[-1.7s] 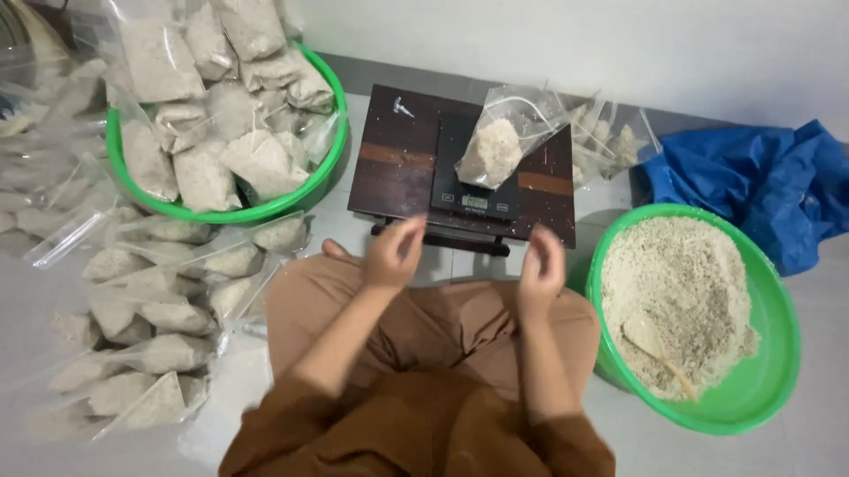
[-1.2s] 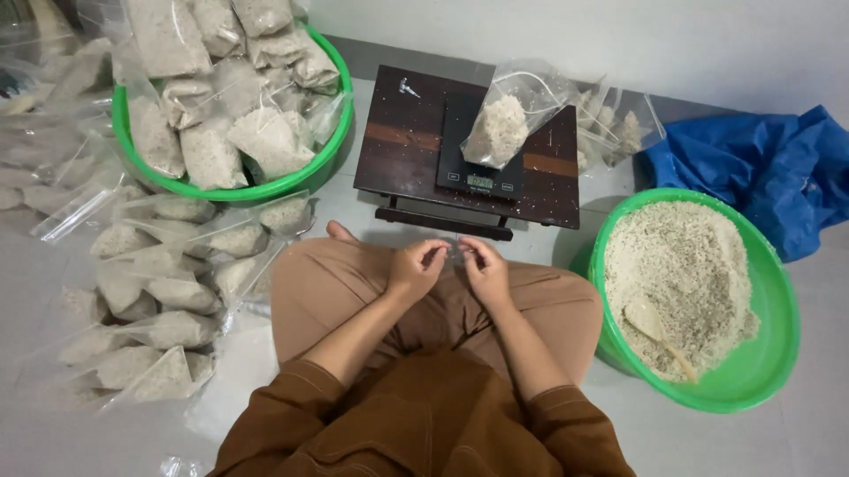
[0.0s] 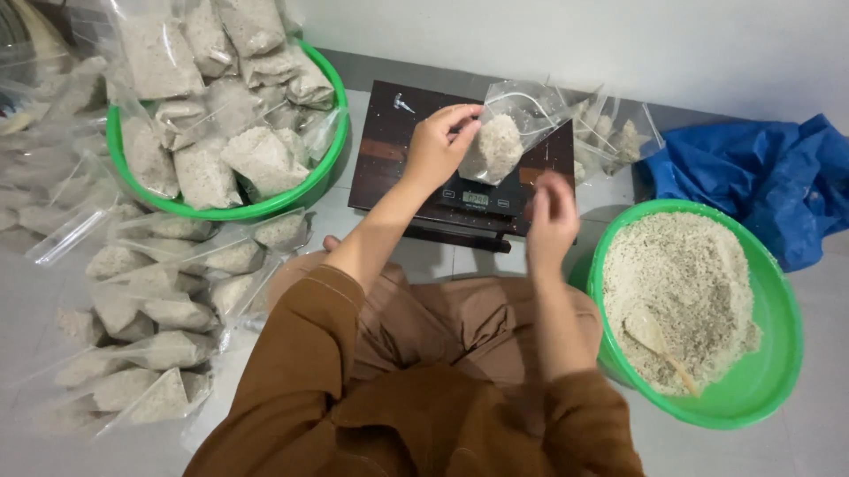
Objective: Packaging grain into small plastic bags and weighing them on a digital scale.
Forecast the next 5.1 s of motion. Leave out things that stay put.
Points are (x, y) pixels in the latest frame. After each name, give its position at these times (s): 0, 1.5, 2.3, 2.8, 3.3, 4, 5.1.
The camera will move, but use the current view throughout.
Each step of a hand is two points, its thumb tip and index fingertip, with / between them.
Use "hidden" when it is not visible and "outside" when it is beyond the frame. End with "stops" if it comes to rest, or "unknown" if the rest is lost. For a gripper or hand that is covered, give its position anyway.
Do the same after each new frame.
small clear zip bag of grain: (497, 143) (407, 133) stops
left hand: (479, 125)/(480, 109) (406, 224)/(424, 209) (443, 224)/(446, 187) stops
right hand: (539, 190)/(540, 178) (506, 234)/(502, 203) (509, 234)/(509, 202) stops

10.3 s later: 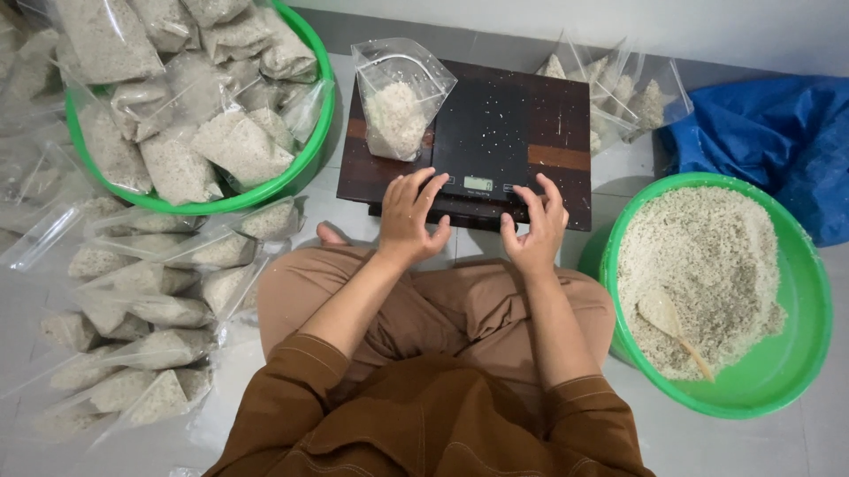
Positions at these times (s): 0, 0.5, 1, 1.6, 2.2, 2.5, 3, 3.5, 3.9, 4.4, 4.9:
small clear zip bag of grain: (395, 114) (395, 114) (395, 114) (395, 114) (399, 111) (473, 92) (500, 104) (484, 109) (484, 109) (484, 109) (491, 111)
left hand: (446, 221)/(448, 175) (449, 220)/(451, 177) (448, 220)/(449, 176) (437, 211)/(436, 176) (373, 99)/(372, 93) (444, 80)/(445, 71) (471, 97)/(471, 87) (416, 163)/(415, 147) (415, 170)/(413, 154) (431, 146)/(406, 115) (500, 77)/(486, 51)
right hand: (501, 215)/(515, 187) (502, 215)/(514, 187) (501, 215)/(515, 188) (501, 207)/(514, 183) (425, 108)/(422, 105) (513, 91)/(510, 84) (527, 122)/(527, 105) (533, 191)/(540, 165) (525, 188)/(531, 162) (525, 174)/(534, 151) (525, 82)/(541, 61)

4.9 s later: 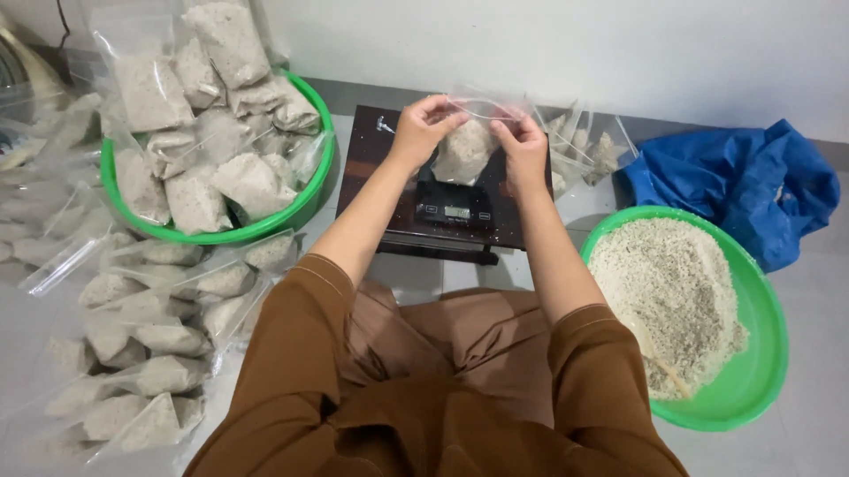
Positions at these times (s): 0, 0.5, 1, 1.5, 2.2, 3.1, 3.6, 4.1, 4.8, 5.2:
small clear zip bag of grain: (466, 146) (469, 152) (467, 155) (467, 155) (469, 155) (422, 180) (165, 319) (83, 462) (138, 451) (146, 437)
left hand: (470, 118)/(458, 100) (473, 129)/(474, 119) (478, 138)/(477, 127) (480, 135)/(479, 129) (468, 132)/(467, 126) (402, 151)/(403, 143) (92, 320)/(85, 313) outside outside (222, 463)/(201, 466)
right hand: (492, 122)/(503, 106) (484, 130)/(491, 121) (486, 135)/(488, 130) (484, 135)/(487, 131) (501, 133)/(502, 134) (439, 140)/(434, 136) (147, 289)/(137, 287) (42, 457)/(43, 454) (139, 433)/(123, 440) (236, 437)/(228, 437)

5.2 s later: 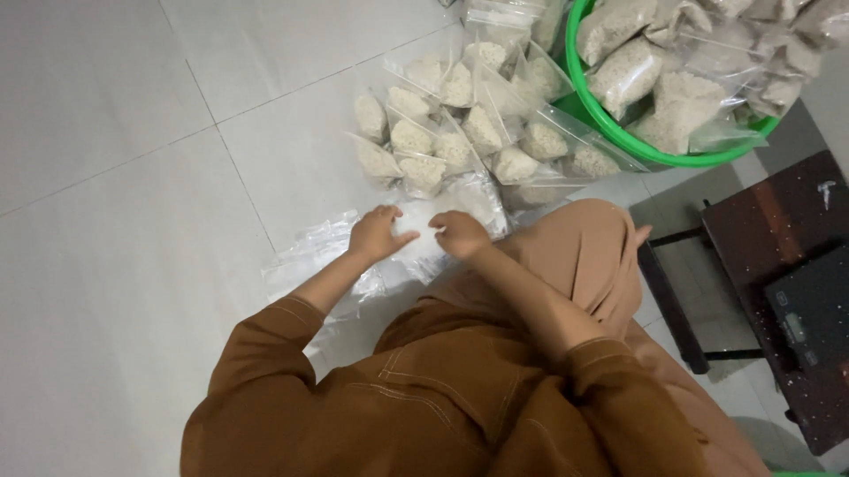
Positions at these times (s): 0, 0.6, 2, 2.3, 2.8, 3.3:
empty clear zip bag: (415, 228) (420, 236) outside outside outside outside
left hand: (415, 235)/(399, 219) (423, 211)/(415, 187) outside outside outside outside
right hand: (439, 235)/(431, 225) (433, 260)/(446, 213) outside outside outside outside

